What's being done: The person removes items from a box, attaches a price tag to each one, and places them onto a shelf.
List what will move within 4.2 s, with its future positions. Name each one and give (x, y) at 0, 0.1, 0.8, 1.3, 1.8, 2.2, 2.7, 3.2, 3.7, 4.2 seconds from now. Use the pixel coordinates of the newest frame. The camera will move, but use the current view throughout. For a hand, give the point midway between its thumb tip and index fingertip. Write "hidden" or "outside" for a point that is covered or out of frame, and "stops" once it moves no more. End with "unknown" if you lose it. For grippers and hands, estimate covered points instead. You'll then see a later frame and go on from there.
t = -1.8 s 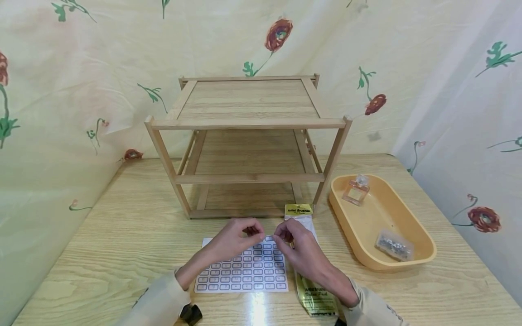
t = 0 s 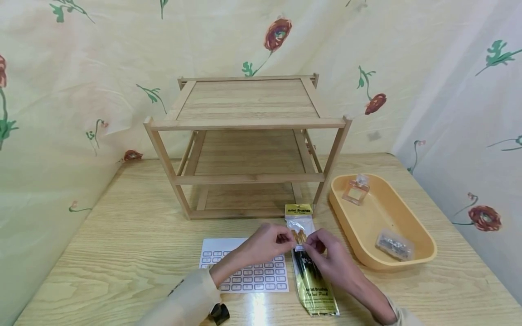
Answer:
small white price tag sticker: (299, 248) (300, 248) (305, 257) stops
left hand: (303, 247) (304, 248) (309, 257) (310, 260) (310, 260) (310, 262) (309, 263) (307, 258) (297, 241) (294, 237)
right hand: (313, 248) (314, 249) (319, 258) (319, 259) (319, 260) (318, 261) (320, 261) (322, 260) (326, 254) (327, 251)

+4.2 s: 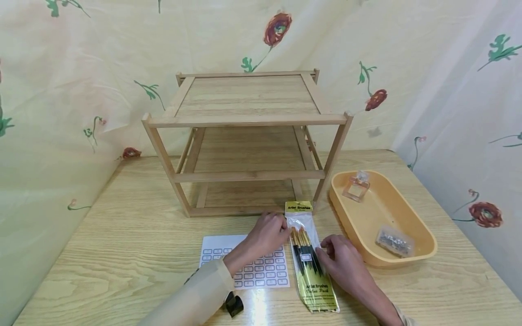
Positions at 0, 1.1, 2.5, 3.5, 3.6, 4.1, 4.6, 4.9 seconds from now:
small white price tag sticker: (306, 257) (309, 258) (311, 256) (316, 252) (316, 251) (316, 247) (318, 243) (318, 241)
yellow and clear pack of artist brushes: (309, 254) (310, 254) (313, 250) (319, 244) (320, 242) (320, 238) (322, 235) (322, 233)
left hand: (294, 234) (299, 227) (311, 224) (311, 216) (309, 216) (296, 216) (276, 215) (262, 214)
right hand: (327, 249) (330, 249) (327, 255) (331, 253) (331, 251) (333, 248) (335, 242) (334, 240)

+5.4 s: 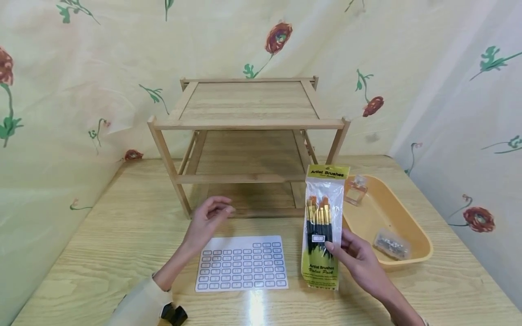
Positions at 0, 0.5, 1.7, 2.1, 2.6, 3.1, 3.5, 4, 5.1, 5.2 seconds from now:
small white price tag sticker: (318, 238) (316, 234) (313, 218) (313, 215) (311, 212) (311, 207) (309, 195) (304, 176) (302, 131) (300, 125)
yellow and clear pack of artist brushes: (323, 229) (321, 224) (318, 206) (318, 203) (316, 198) (318, 191) (317, 179) (314, 157) (313, 104) (312, 97)
left hand: (239, 206) (225, 204) (183, 188) (180, 184) (183, 178) (187, 176) stops
right hand: (334, 237) (333, 233) (329, 218) (330, 217) (328, 215) (327, 208) (326, 197) (321, 177) (320, 131) (318, 126)

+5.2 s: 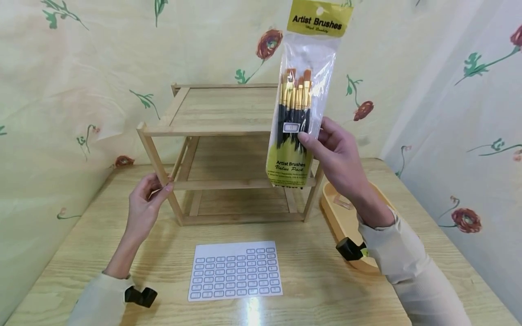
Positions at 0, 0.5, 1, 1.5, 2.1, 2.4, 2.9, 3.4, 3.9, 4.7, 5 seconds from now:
small white price tag sticker: (291, 128) (283, 114) (275, 99) (267, 88) (263, 79) (261, 76) (256, 79) (252, 87) (254, 93) (252, 104) (251, 104)
yellow and clear pack of artist brushes: (302, 101) (293, 86) (283, 72) (275, 63) (271, 58) (268, 58) (262, 64) (257, 78) (257, 89) (255, 101) (255, 101)
right hand: (309, 129) (301, 115) (293, 101) (284, 90) (281, 81) (279, 78) (272, 85) (271, 95) (270, 99) (275, 99) (277, 96)

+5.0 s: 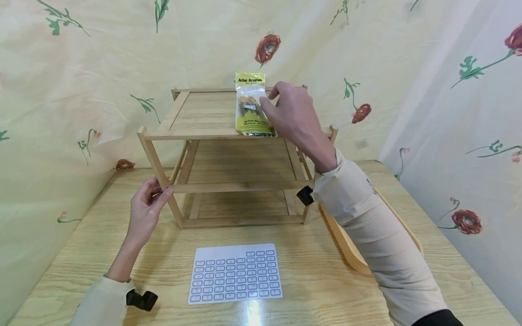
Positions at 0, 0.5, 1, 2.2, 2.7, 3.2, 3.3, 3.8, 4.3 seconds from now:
left hand: (177, 185) (177, 184) (178, 184) (170, 188) (183, 198) (207, 207) (214, 210) (237, 218) (255, 223)
right hand: (274, 99) (280, 101) (290, 115) (312, 152) (328, 165) (347, 174) (349, 175) (360, 177) (367, 174)

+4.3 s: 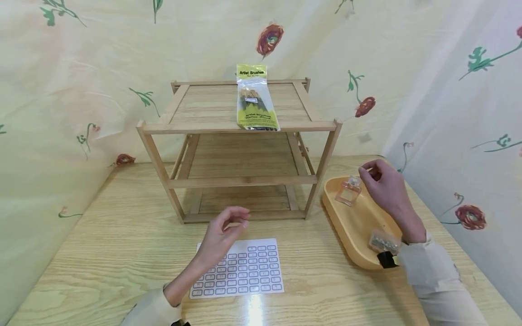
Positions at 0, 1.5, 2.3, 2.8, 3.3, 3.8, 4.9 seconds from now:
left hand: (257, 219) (303, 227) (324, 233) (334, 236) (347, 237) (353, 239) (359, 238)
right hand: (371, 169) (367, 178) (363, 187) stops

